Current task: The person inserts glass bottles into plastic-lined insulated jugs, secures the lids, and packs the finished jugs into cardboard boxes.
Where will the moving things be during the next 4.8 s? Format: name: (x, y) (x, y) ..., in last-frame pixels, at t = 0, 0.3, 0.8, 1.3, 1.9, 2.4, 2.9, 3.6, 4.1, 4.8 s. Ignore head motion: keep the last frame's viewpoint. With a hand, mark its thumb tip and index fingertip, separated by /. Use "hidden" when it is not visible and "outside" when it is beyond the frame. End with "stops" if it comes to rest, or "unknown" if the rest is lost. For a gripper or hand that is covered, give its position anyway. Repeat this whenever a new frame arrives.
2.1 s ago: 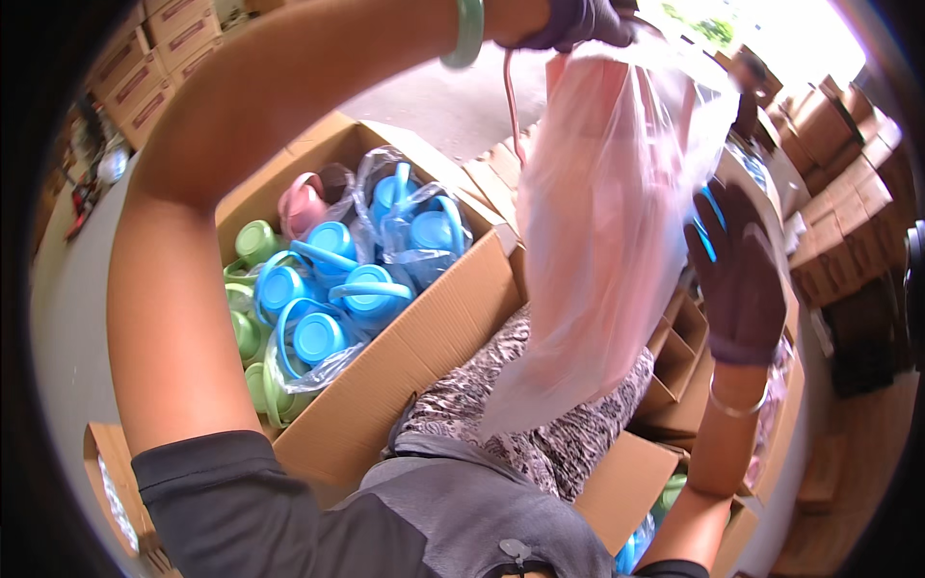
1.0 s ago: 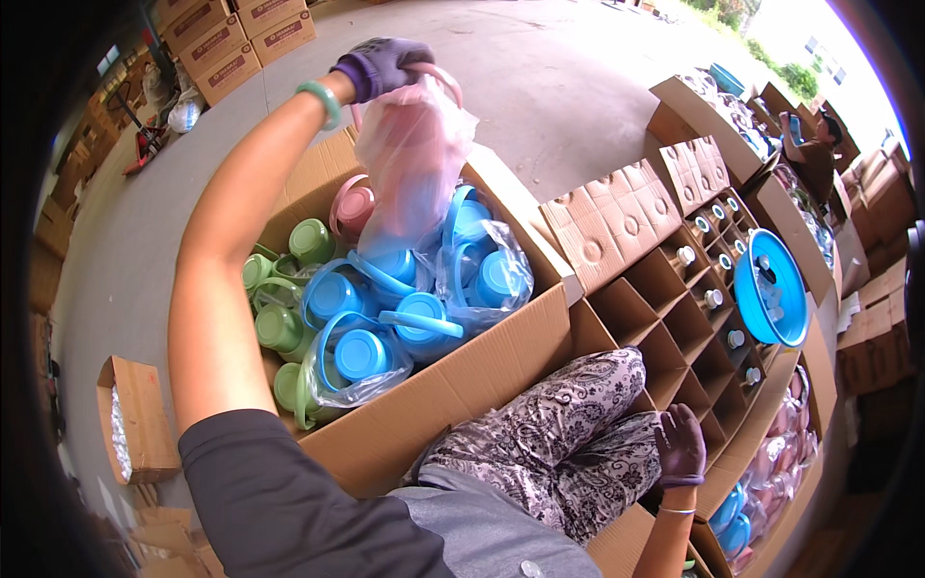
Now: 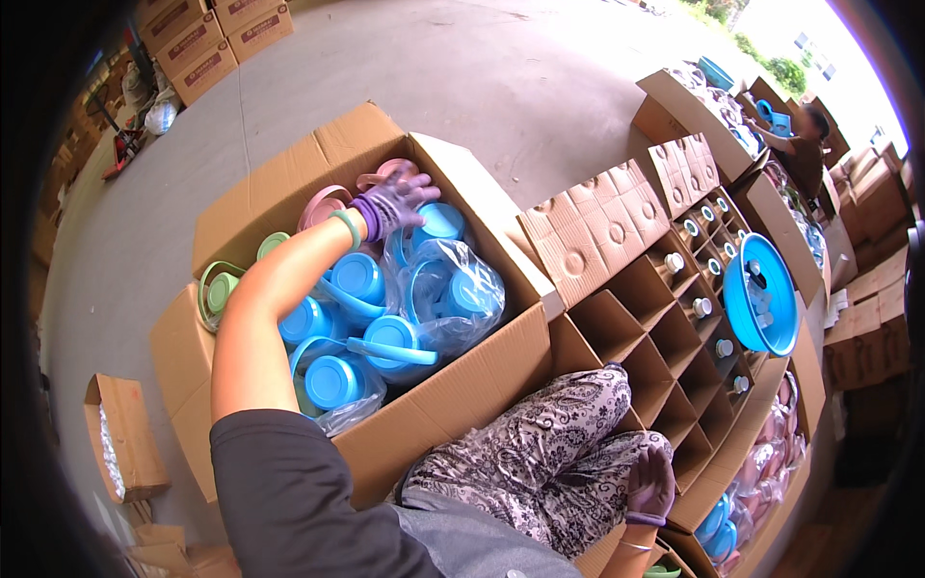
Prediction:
blue insulated jug: (435, 230) (425, 222) (561, 365) (728, 410) (741, 425) (627, 422) (626, 453) (652, 454) (670, 449) (557, 404)
clear plastic bag: (403, 250) (406, 255) outside (538, 412) (595, 466) stops
blue jug base cap: hidden hidden hidden hidden (654, 430) (709, 342) (695, 376) (721, 410) (735, 406) (640, 302)
left hand: (408, 224)/(419, 220) (396, 194)/(409, 190) (735, 163)/(648, 87) (611, 265)/(590, 263) (596, 358)/(597, 322) (700, 310)/(688, 314) (682, 359)/(678, 351) (738, 416)/(739, 376) (761, 395)/(776, 365) (660, 270)/(646, 277)
right hand: (671, 467)/(662, 449) (655, 451)/(648, 437) (505, 421)/(582, 359) (695, 488)/(721, 485) (726, 494)/(734, 495) (591, 486)/(609, 474) (641, 490)/(658, 471) (751, 427)/(745, 398) (737, 404)/(736, 384) (724, 371)/(747, 367)

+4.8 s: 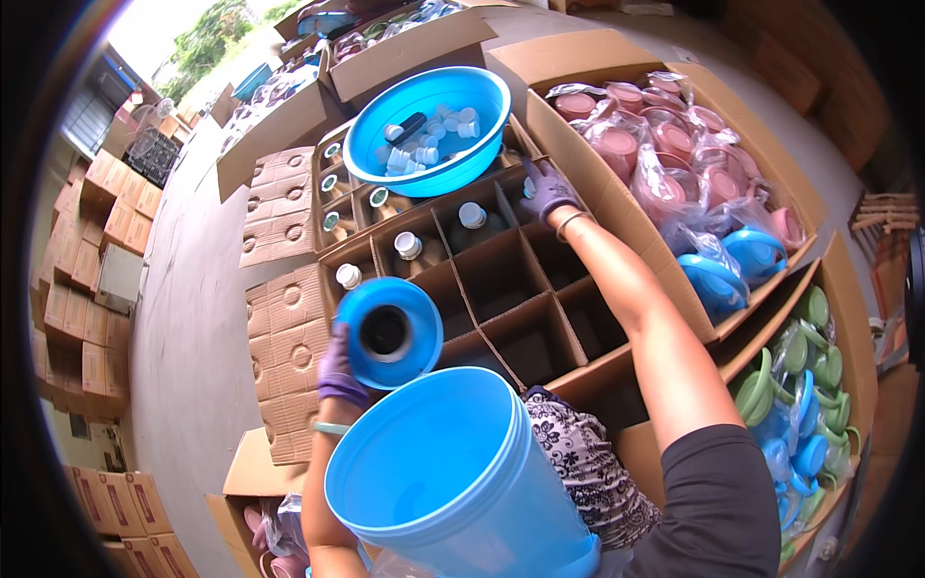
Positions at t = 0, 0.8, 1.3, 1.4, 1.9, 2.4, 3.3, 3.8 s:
blue insulated jug: (462, 484) (462, 484) (545, 463) (552, 469) (576, 493) (554, 525) (568, 538) (525, 526)
blue jug base cap: (387, 332) (392, 391) (403, 473) (403, 473) (420, 347) (388, 322) (615, 435) (463, 451)
silvered glass bottle: (532, 191) (468, 236) (502, 276) (495, 331) (563, 433) (540, 434) hidden hidden
left hand: (338, 321)/(355, 325) (411, 200)/(534, 202) (364, 401)/(449, 290) (369, 434)/(443, 315) (381, 338)/(364, 329) (340, 338)/(304, 275) (640, 577)/(663, 467) (341, 396)/(436, 368)
right hand: (523, 200)/(527, 159) (494, 386)/(326, 376) (403, 25)/outside (436, 367)/(326, 131) (549, 516)/(485, 462) (459, 260)/(436, 171) (557, 455)/(491, 395) (564, 556)/(486, 514)

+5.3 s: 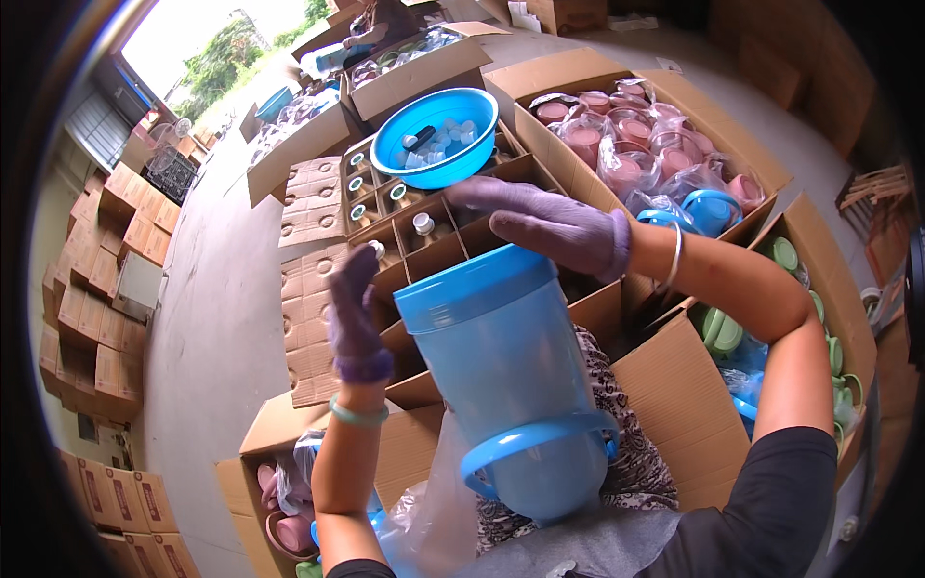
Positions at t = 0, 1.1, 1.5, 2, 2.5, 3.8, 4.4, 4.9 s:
blue insulated jug: (509, 387) (529, 380) (504, 385) (504, 385) (504, 385) (497, 384) (517, 395) (466, 367)
clear plastic bag: (434, 513) (440, 497) (306, 392) (355, 257) (457, 227) (443, 263) (473, 356) (440, 365)
blue jug base cap: (474, 286) (497, 279) (464, 289) (464, 289) (464, 289) (456, 290) (455, 309) hidden
left hand: (347, 280)/(385, 251) (426, 547)/(446, 511) (308, 279)/(314, 275) (333, 188)/(332, 179) (439, 231)/(419, 218) (464, 474)/(461, 450) (516, 528)/(514, 506) (494, 496)/(418, 473)
right hand: (490, 243)/(452, 213) (480, 284)/(479, 268) (345, 272)/(394, 268) (435, 188)/(432, 172) (412, 191)/(420, 196) (587, 385)/(572, 381) (583, 399)/(569, 391) (530, 415)/(524, 386)

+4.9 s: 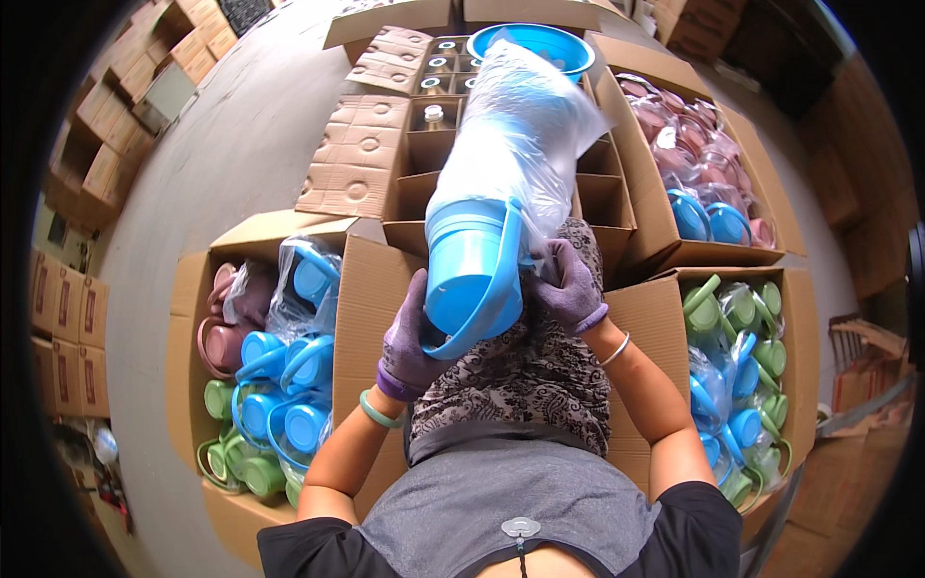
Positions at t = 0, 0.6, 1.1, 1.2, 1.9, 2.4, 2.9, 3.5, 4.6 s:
blue insulated jug: (494, 217) (489, 190) (544, 108) (546, 113) (515, 164) (485, 159) (686, 55) (793, 169) hidden
clear plastic bag: (520, 152) (548, 156) (570, 115) (590, 113) (531, 170) (497, 170) (696, 67) (801, 173) hidden
pink insulated jug: (762, 234) (762, 234) (762, 234) (762, 234) (757, 240) (752, 233) (827, 229) (838, 407) (846, 231)
clear plastic bag: hidden hidden hidden hidden (763, 222) (764, 223) (837, 220) (848, 411) (827, 244)
left hand: (470, 336)/(421, 269) (438, 195)/(408, 155) (522, 50)/(521, 57) (542, 131)/(522, 68) (433, 154)/(407, 138) (398, 106)/(374, 89) outside (813, 122)/(808, 120) (742, 276)/(761, 200)
right hand: (533, 277)/(539, 250) (547, 250)/(550, 257) (621, 43)/(591, 46) (601, 39)/(574, 46) (727, 217)/(727, 229) (780, 226)/(779, 242) (893, 252)/(888, 250) unknown

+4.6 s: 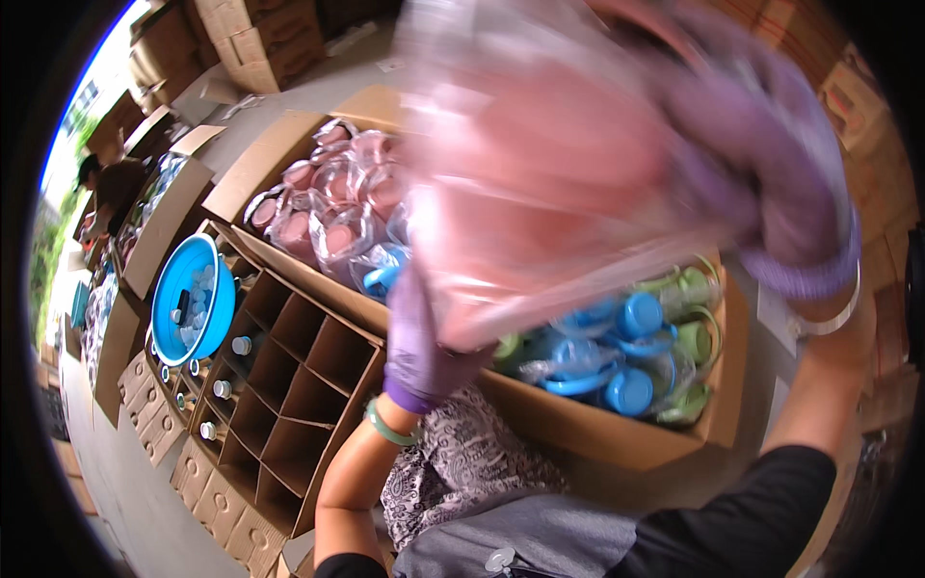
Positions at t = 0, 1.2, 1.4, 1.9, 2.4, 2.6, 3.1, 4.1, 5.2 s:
pink insulated jug: (542, 181) (267, 450) (249, 475) (250, 488) (392, 490) (369, 480) (386, 482) (374, 444) (379, 458)
clear plastic bag: (535, 217) (405, 492) (412, 527) (353, 493) (353, 493) (353, 493) (353, 493) (353, 493) hidden
pink jug base cap: hidden hidden hidden hidden (294, 467) (263, 465) (279, 469) (277, 412) (264, 525)
left hand: (490, 342)/(427, 261) (319, 468)/(323, 455) (311, 488)/(314, 474) (267, 465)/(273, 451) (278, 433)/(289, 424) (242, 431)/(254, 418) (268, 449)/(276, 434) (440, 524)/(427, 504) (240, 438)/(260, 432)
right hand: (677, 124)/(655, 37) (647, 231)/(631, 163) (594, 301)/(584, 207) (188, 551)/(163, 498) (410, 564)/(387, 546) (449, 563)/(425, 557) (429, 547)/(406, 535) (470, 546)/(455, 542) (331, 531)/(253, 484)

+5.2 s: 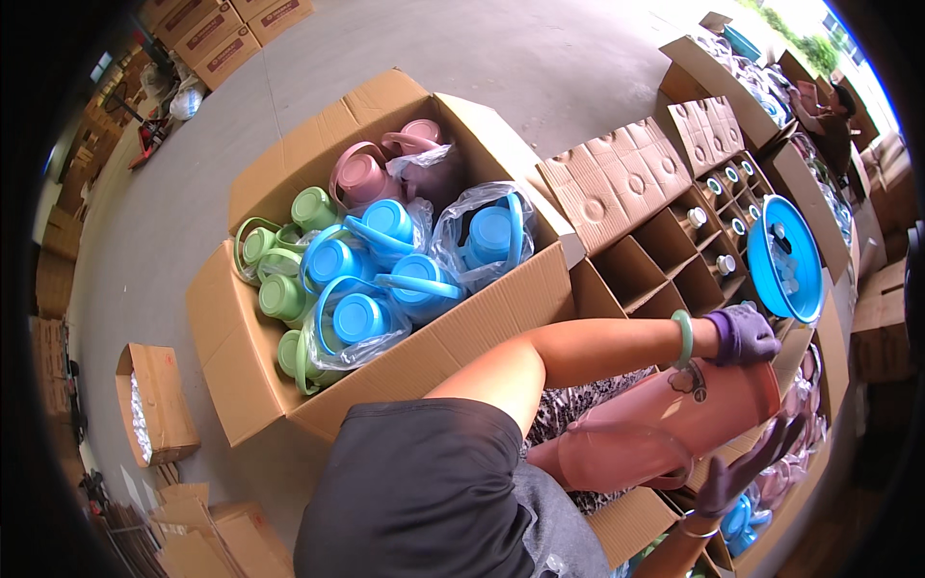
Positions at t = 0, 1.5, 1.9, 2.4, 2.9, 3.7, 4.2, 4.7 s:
silvered glass bottle: (759, 318) (759, 318) (759, 318) (759, 318) (745, 304) (760, 321) (849, 323) (775, 412)
pink insulated jug: (658, 426) (673, 417) (696, 405) (697, 408) (695, 398) (695, 398) (695, 398) (701, 442)
pink jug base cap: (760, 383) (801, 440) (814, 383) (793, 378) (668, 260) (698, 280) stops
left hand: (775, 348)/(756, 354) (696, 310)/(693, 318) (770, 356)/(763, 340) (751, 401)/(787, 340) (639, 220)/(640, 228) (723, 279)/(707, 281) (823, 237)/(835, 293) (764, 401)/(791, 336)
right hand: (718, 451)/(791, 413) (762, 433)/(760, 424) (788, 454)/(791, 404) (803, 418)/(794, 370) (738, 301)/(759, 292) (751, 326)/(773, 316) (814, 436)/(852, 386) (762, 443)/(780, 384)

